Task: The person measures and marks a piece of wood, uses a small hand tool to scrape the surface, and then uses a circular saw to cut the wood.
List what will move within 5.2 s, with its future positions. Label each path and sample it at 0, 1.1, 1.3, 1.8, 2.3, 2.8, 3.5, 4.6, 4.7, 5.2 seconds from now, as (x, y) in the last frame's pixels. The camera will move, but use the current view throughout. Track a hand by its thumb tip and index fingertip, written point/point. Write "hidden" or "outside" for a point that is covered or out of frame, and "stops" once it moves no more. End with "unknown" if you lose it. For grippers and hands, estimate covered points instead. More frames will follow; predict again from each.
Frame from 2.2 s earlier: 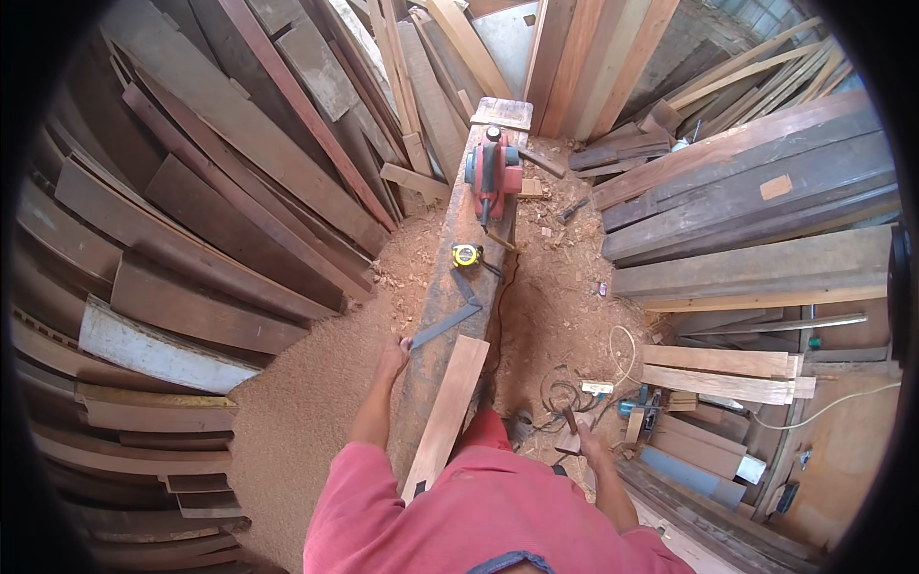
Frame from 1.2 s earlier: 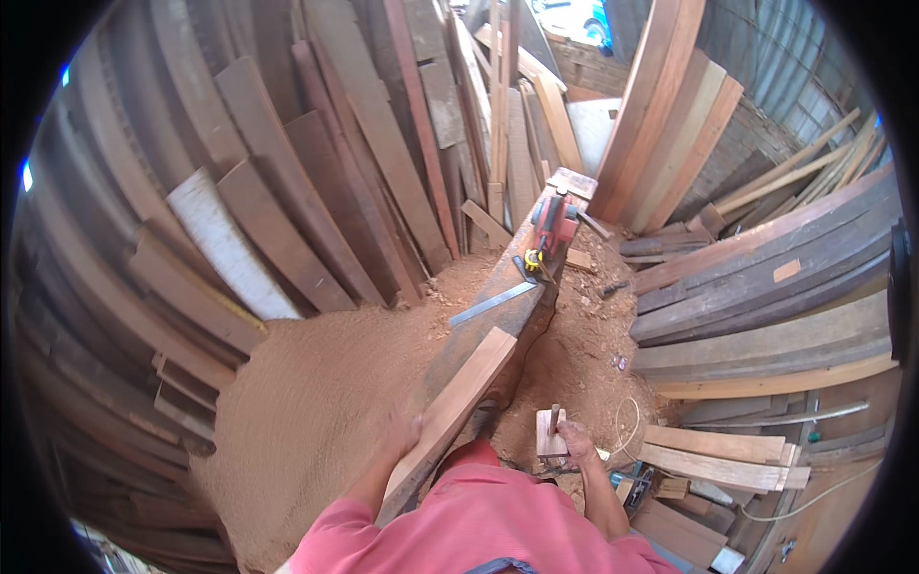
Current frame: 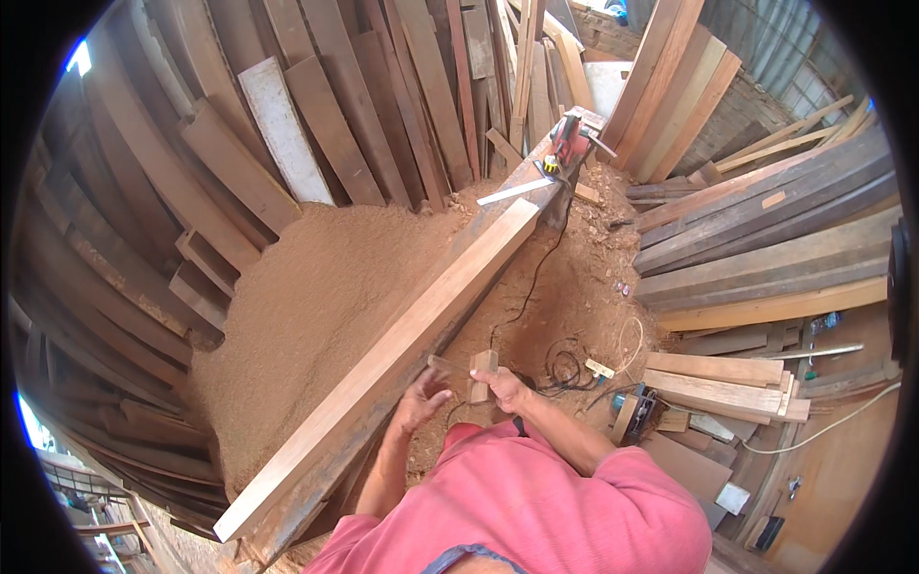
long pale wooden plank: (381, 359) (381, 359) (381, 359) (381, 359) (381, 359) (381, 359) (288, 462) (273, 508) stops
wooden marking gauge: (481, 376) (341, 499) (328, 512) (320, 560) (269, 541) (233, 530) (250, 505) (287, 569) (285, 571) outside
left hand: (448, 393)/(441, 371) (335, 517)/(331, 508) (332, 533)/(329, 527) (352, 572)/(346, 569) (307, 566)/(285, 561) (257, 530)/(234, 518) (264, 509)/(249, 491) (269, 547)/(252, 526) stops
right hand: (471, 373)/(468, 374) (340, 502)/(339, 496) (332, 515)/(331, 509) (317, 565)/(320, 559) (267, 546)/(265, 536) (230, 529)/(228, 522) (243, 504)/(246, 491) (281, 571)/(287, 562) (277, 571)/(284, 563) outside

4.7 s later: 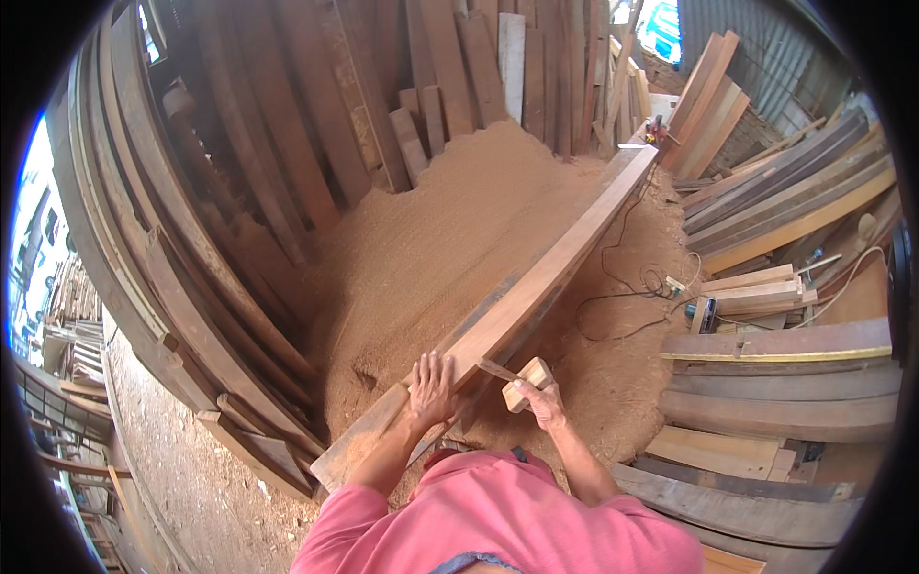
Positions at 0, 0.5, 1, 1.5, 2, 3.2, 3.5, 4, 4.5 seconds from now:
long pale wooden plank: (540, 281) (532, 285) (520, 296) (523, 299) (524, 305) (517, 309) (516, 305) (521, 303) (539, 278)
wooden marking gauge: (526, 383) (555, 433) (530, 413) (465, 390) (492, 374) (493, 369) (462, 399) (510, 351) (501, 362)
left hand: (458, 396)/(445, 358) (446, 407)/(437, 368) (446, 420)/(443, 385) (420, 404)/(421, 377) (421, 408)/(425, 381) (418, 414)/(421, 387) (417, 405)/(423, 381) (424, 401)/(425, 384) (448, 372)/(438, 375)
right hand: (516, 384)/(521, 374) (541, 438)/(555, 421) (518, 408)/(532, 401) (447, 389)/(478, 384) (473, 371)/(500, 365) (469, 367)/(486, 368) (445, 395)/(467, 388) (487, 353)/(511, 345) (486, 355)/(509, 348)

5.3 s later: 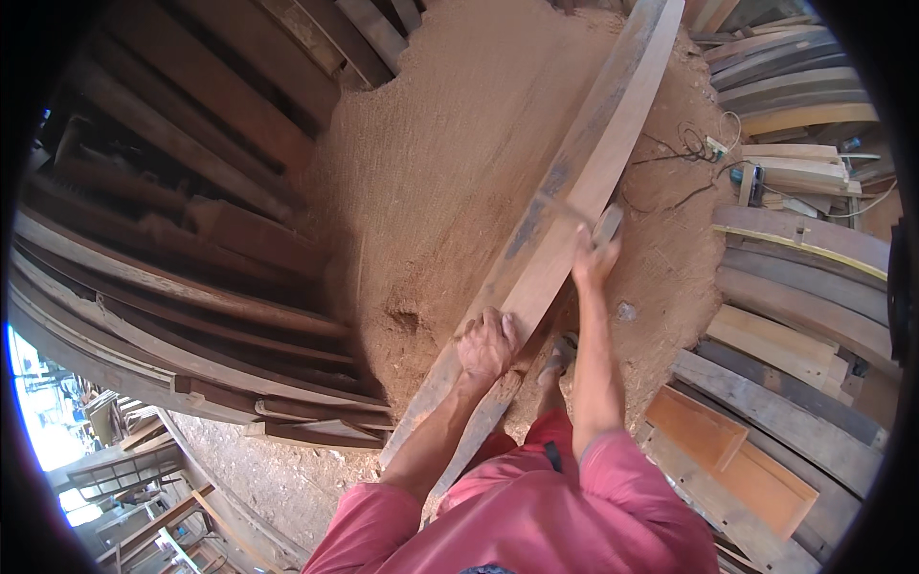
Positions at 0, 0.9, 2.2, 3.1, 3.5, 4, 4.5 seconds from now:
long pale wooden plank: (600, 172) (601, 159) (599, 166) (605, 144) (609, 145) (616, 137) (623, 123)
wooden marking gauge: (602, 225) (622, 169) (635, 138) (622, 151) (634, 143) (650, 115) (654, 105)
left hand: (506, 317)/(494, 322) (542, 266)/(522, 265) (537, 274)/(520, 274) (535, 275)/(518, 273) (535, 282)/(516, 275) (540, 273)/(524, 262) (606, 149)/(591, 152)
right hand: (578, 228)/(608, 212) (603, 168)/(625, 157) (616, 140)/(638, 132) (608, 148)/(632, 140) (618, 143)/(639, 133) (635, 111)/(654, 103) (638, 105)/(656, 97)

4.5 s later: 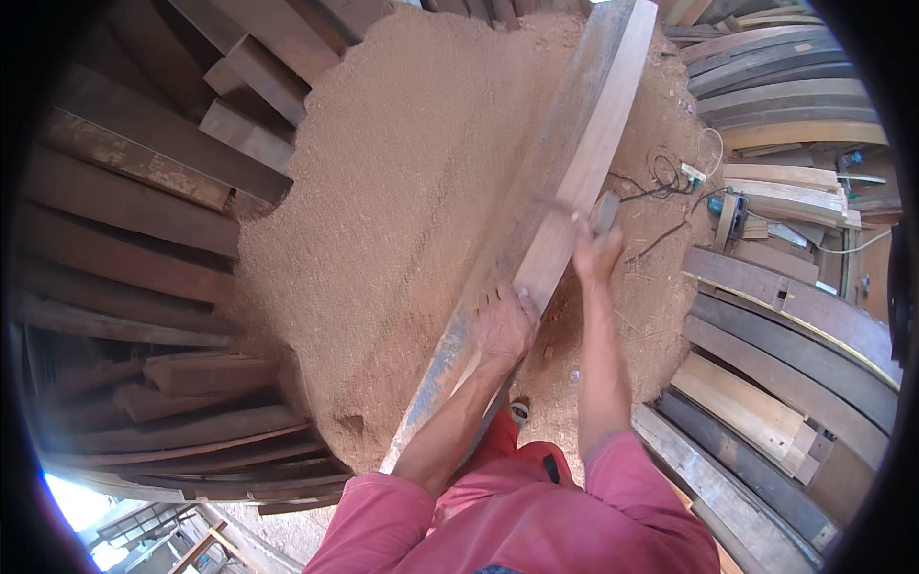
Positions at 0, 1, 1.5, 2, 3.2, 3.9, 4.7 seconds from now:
long pale wooden plank: (551, 247) (563, 208) (579, 173) (578, 173) (602, 127) (613, 97) (613, 82)
wooden marking gauge: (599, 214) (609, 169) (628, 120) (635, 98) (641, 82) (642, 74) (645, 46)
left hand: (522, 294)/(505, 293) (526, 268)/(505, 265) (573, 189)/(550, 191) (571, 198)/(550, 199) (587, 135)/(571, 137) (608, 107)/(590, 108) (611, 71)/(596, 74)
right hand: (575, 216)/(605, 197) (594, 166)/(624, 151) (612, 121)/(636, 110) (619, 98)/(638, 90) (627, 79)/(644, 76) (630, 69)/(649, 65) (634, 42)/(648, 44)

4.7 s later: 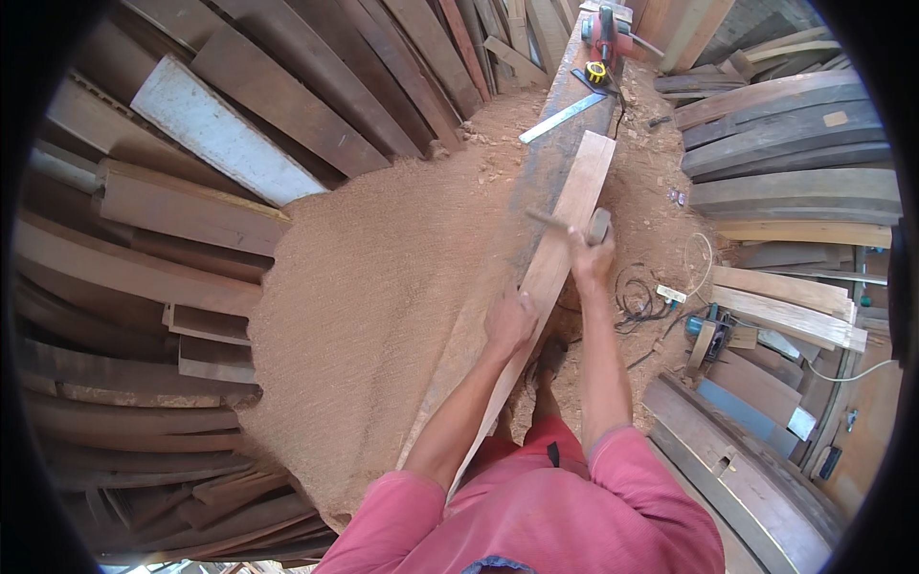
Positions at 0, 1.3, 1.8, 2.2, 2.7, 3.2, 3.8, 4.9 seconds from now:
long pale wooden plank: (527, 313) (549, 264) (546, 266) (547, 261) (553, 253) (561, 264) (578, 336) (590, 263)
wooden marking gauge: (590, 228) (617, 165) (590, 246) (610, 175) (609, 175) (638, 244) (615, 394) hidden
left hand: (524, 299)/(511, 296) (532, 298)/(514, 297) (533, 298)/(515, 295) (532, 300)/(515, 300) (530, 302)/(512, 304) (527, 295)/(510, 303) (538, 300)/(525, 258) (521, 309)/(497, 260)
right hand: (572, 231)/(598, 218) (600, 167)/(617, 158) (574, 240)/(600, 224) (596, 172)/(615, 158) (596, 169)/(617, 157) (641, 235)/(645, 240) (620, 384)/(613, 388) (641, 402)/(638, 409)

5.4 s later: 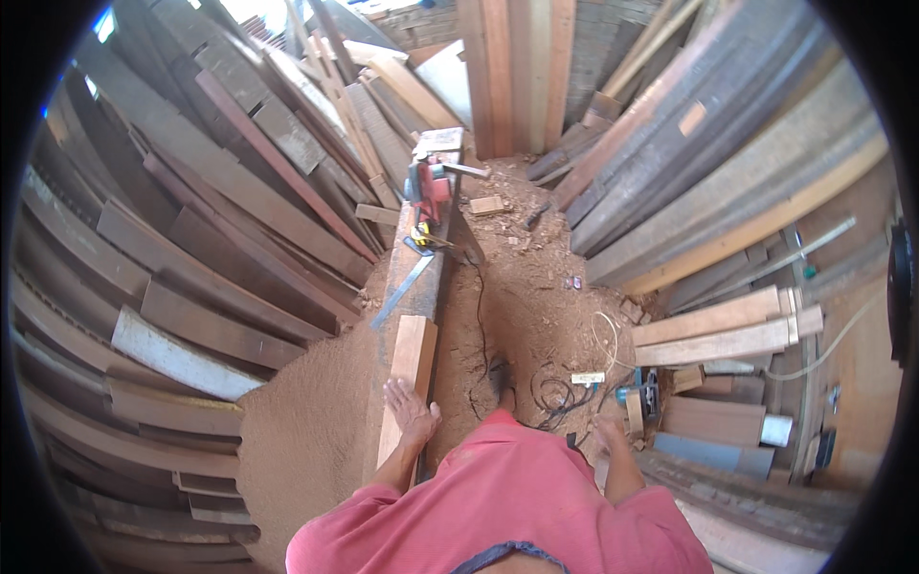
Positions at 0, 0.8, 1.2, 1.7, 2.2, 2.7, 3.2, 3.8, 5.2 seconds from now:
long pale wooden plank: (404, 402) (414, 378) (405, 429) (394, 452) stops
metal try square: (406, 286) (406, 286) (406, 286) (406, 286) (406, 286) (406, 286) (406, 286) (428, 257) (451, 257)
yellow tape measure: (421, 234) (421, 234) (421, 234) (421, 234) (421, 234) (421, 234) (421, 234) (445, 219) (472, 241)
red electric planer: (428, 191) (428, 191) (428, 191) (428, 191) (437, 182) (449, 158) stops
wooden-handled hammer: (462, 168) (462, 168) (462, 168) (465, 159) (468, 127) (573, 183) (591, 203) hidden (513, 179)
left hand: (441, 403)/(406, 376) (451, 327)/(433, 321) (445, 330)/(430, 333) (444, 230)/(416, 226) (438, 197)/(432, 196) (454, 160)/(447, 166) (422, 258)/(405, 265) (458, 228)/(434, 233) (460, 261)/(427, 277)
right hand: (603, 417)/(603, 422) (582, 287)/(589, 286) (521, 197)/(531, 183) (492, 195)/(499, 191) (501, 168)/(506, 165) (589, 209)/(591, 218) (605, 231)/(613, 237) (543, 242)/(547, 248) (543, 202)/(545, 205)

